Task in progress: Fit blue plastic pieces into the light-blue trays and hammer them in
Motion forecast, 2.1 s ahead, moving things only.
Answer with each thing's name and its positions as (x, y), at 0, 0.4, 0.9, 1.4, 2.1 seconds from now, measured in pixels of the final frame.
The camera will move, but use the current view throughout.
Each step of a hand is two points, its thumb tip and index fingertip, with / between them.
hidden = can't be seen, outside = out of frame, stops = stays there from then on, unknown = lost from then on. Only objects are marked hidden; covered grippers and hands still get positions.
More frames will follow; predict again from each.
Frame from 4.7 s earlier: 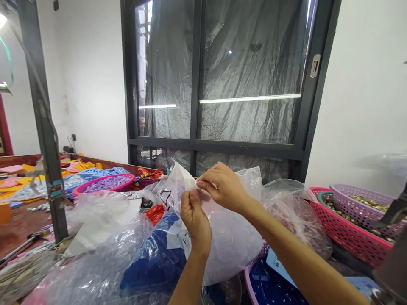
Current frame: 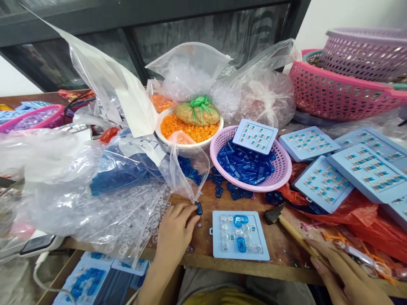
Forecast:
left hand: (192, 214)/(196, 206) (196, 215)/(199, 204) (208, 199)/(214, 195) (223, 202)/(229, 203) (227, 250)/(230, 225)
right hand: (315, 263)/(306, 242) (312, 259)/(304, 237) (296, 243)/(285, 224) (241, 170)/(235, 161) (242, 250)/(234, 253)

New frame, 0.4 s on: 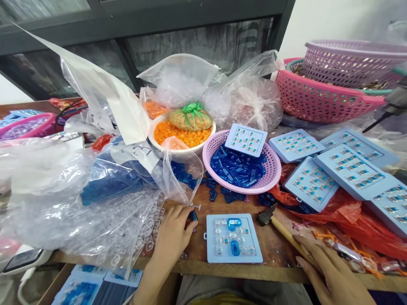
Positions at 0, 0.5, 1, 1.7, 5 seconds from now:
left hand: (190, 220)/(194, 209) (202, 204)/(208, 200) (216, 206)/(222, 207) (222, 255)/(224, 229) (234, 173)/(232, 170)
right hand: (304, 259)/(296, 238) (287, 244)/(276, 226) (233, 173)/(228, 165) (235, 254)/(227, 258) (297, 245)/(286, 226)

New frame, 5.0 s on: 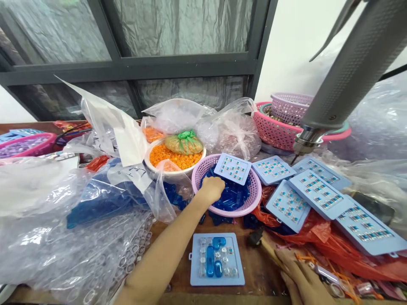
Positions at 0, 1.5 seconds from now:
left hand: (222, 195)/(221, 192) (230, 265)/(233, 239)
right hand: (285, 272)/(274, 251) (231, 247)/(237, 262)

